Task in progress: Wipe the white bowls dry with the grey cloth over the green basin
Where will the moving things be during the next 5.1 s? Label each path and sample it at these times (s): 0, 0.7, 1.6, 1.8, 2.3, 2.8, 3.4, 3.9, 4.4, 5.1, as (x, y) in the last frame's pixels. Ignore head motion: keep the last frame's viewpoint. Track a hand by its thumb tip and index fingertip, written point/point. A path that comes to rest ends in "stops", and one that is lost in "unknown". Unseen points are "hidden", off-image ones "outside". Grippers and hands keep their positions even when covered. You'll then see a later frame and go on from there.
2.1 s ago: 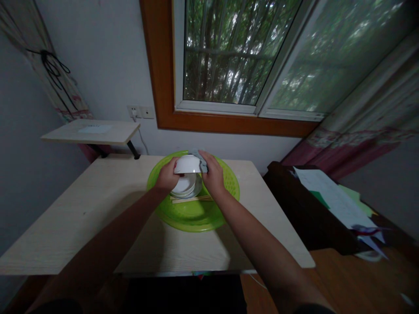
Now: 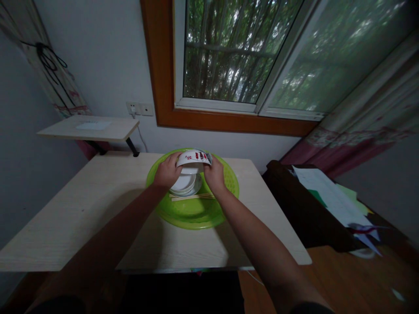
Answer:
grey cloth: (209, 157) (208, 158) (212, 157) (211, 157) (200, 160) (210, 157) (210, 158) (204, 159) (213, 157) (204, 159)

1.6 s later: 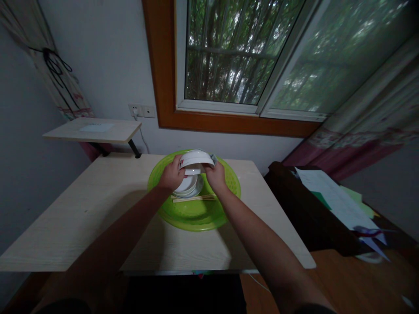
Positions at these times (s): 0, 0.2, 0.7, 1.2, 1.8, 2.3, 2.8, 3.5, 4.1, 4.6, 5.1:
grey cloth: (213, 159) (213, 159) (202, 161) (212, 158) (212, 160) (206, 160) (214, 158) (205, 160) (208, 160) stops

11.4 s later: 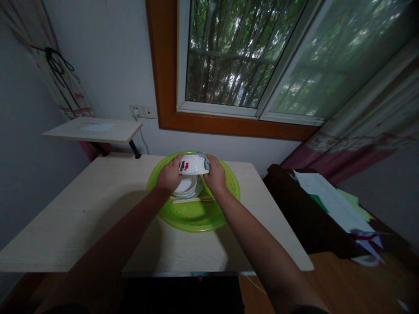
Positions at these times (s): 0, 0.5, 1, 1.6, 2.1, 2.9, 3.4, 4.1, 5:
right hand: (206, 170)/(202, 156) (202, 167)/(200, 163) (204, 169)/(200, 160) (206, 170)/(200, 157) (205, 167)/(203, 162) (206, 167)/(202, 159) (205, 167)/(201, 161) (198, 169)/(199, 153) (196, 171)/(197, 156)

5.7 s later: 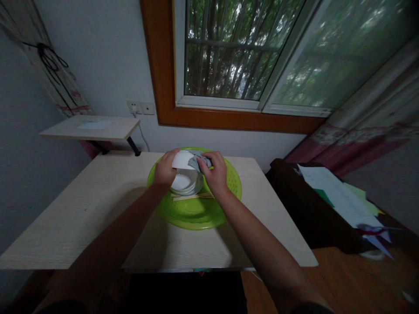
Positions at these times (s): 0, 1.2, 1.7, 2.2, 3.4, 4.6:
right hand: (199, 160)/(200, 158) (201, 159)/(203, 161) (195, 162)/(193, 159) stops

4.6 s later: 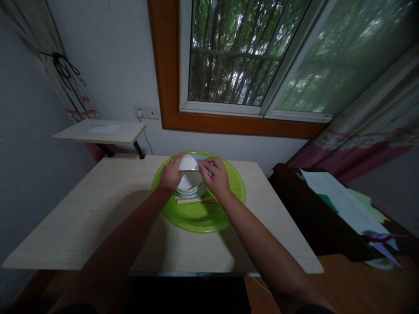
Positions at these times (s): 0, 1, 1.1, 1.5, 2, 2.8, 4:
grey cloth: (204, 164) (201, 163) (206, 164) (204, 164) (205, 163) (213, 160) (207, 160)
right hand: (201, 166)/(197, 162) (201, 167)/(196, 164) (203, 165)/(198, 163) (202, 166)/(198, 164) (203, 165)/(200, 163) (216, 161)/(211, 157) (211, 162)/(205, 161)

